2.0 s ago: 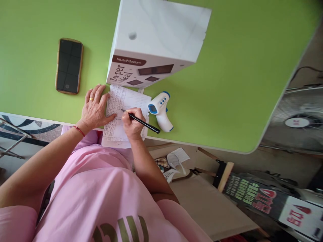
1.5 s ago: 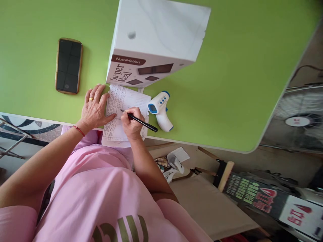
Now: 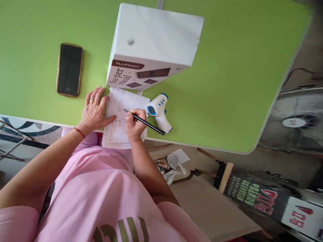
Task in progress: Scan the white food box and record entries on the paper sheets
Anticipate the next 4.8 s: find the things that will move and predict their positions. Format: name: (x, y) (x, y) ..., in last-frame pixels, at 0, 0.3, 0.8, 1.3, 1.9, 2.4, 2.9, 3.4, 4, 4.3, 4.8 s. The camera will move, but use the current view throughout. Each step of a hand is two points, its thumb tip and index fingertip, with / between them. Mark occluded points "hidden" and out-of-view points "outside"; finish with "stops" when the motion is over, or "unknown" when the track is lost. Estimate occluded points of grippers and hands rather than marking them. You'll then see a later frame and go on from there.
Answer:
black pen: (145, 122) (141, 123) (135, 105) stops
smartphone in orange case: (70, 70) (70, 70) (68, 66) (71, 78) stops
left hand: (114, 117)/(110, 99) (109, 110)/(105, 98) (76, 89)/(49, 63) (82, 100)/(56, 83) (82, 100)/(64, 87) (83, 98)/(58, 81) (81, 97)/(51, 76) (82, 100)/(51, 79) (83, 97)/(50, 78) stops
right hand: (130, 112)/(128, 114) (132, 109)/(128, 107) (137, 106)/(138, 92) (82, 86)/(82, 77) (78, 81)/(81, 75) (81, 86)/(80, 78) (73, 95)/(72, 90) (80, 76)/(79, 68) (76, 86)/(69, 77) (72, 86)/(70, 73) (66, 86)/(70, 75)

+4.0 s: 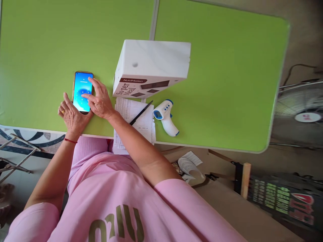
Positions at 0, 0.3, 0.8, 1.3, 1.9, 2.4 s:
right hand: (86, 99)/(80, 92) (83, 99)/(81, 88) (79, 100)/(81, 90) (84, 98)/(81, 91) (83, 97)/(84, 83) (91, 92)/(93, 79)

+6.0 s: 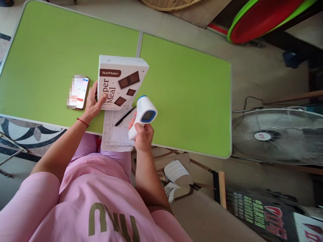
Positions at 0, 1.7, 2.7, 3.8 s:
white Super Meal food box: (120, 82) (121, 81) (121, 80) (133, 67)
white and blue handheld scanner: (142, 116) (121, 112) (122, 111) (151, 116)
left hand: (105, 96)/(101, 81) (106, 93)/(102, 80) (109, 93)/(108, 86) (114, 86)/(108, 66)
right hand: (136, 123)/(132, 122) (116, 116)/(116, 117) (116, 115)/(116, 117) (147, 121)/(155, 114)

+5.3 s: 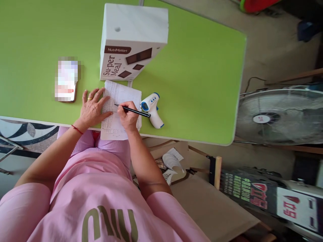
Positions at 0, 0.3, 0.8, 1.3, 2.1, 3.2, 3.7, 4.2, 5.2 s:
white Super Meal food box: (132, 43) (132, 43) (132, 43) (132, 43) (132, 43) (132, 43) (132, 43) (129, 49) (121, 61)
white and blue handheld scanner: (152, 110) (152, 110) (152, 110) (152, 110) (152, 110) (152, 110) (152, 110) (152, 110) (124, 105)
right hand: (120, 105)/(120, 107) (119, 105)/(119, 107) (119, 105)/(119, 108) (119, 105)/(120, 108) (120, 104)/(120, 108) (122, 103)/(122, 108) (127, 102)/(125, 102) (134, 106)/(126, 96) (118, 109)/(117, 110)

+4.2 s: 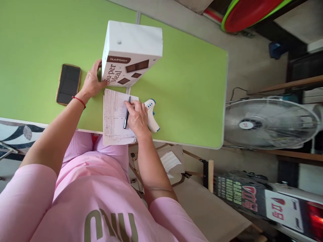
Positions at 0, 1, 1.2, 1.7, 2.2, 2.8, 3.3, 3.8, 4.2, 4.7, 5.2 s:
white Super Meal food box: (129, 58) (121, 69) (121, 68) (121, 68) (122, 68) (122, 68) (125, 63) (123, 52) stops
white and blue handheld scanner: (151, 115) (124, 109) (123, 107) (123, 106) (123, 105) (124, 106) (146, 106) (148, 110) stops
black pen: (127, 113) hidden hidden hidden hidden hidden (124, 112) (124, 112) (132, 109) (135, 113) (130, 115)
right hand: (132, 110)/(125, 101) (118, 113)/(117, 114) (117, 110)/(116, 111) (117, 109)/(116, 110) (115, 108)/(114, 108) (118, 108)/(115, 110) (140, 111)/(148, 106) (123, 109)/(127, 106) (135, 109)/(132, 100) (122, 107)/(121, 108) (119, 109)/(120, 113)

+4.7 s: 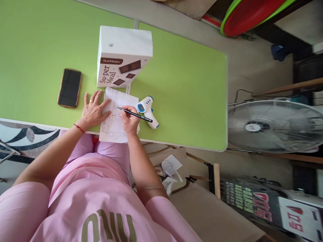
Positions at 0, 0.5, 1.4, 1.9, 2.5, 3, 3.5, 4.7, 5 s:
black pen: (135, 114) (131, 117) (131, 117) (131, 117) (131, 117) (134, 118) (133, 117) (131, 118) (129, 119)
right hand: (122, 109)/(121, 109) (119, 110)/(120, 114) (120, 110)/(121, 114) (120, 111)/(121, 115) (120, 110)/(121, 114) (122, 111)/(122, 114) (122, 110)/(122, 115) (131, 111)/(127, 105) (130, 113)/(125, 107)

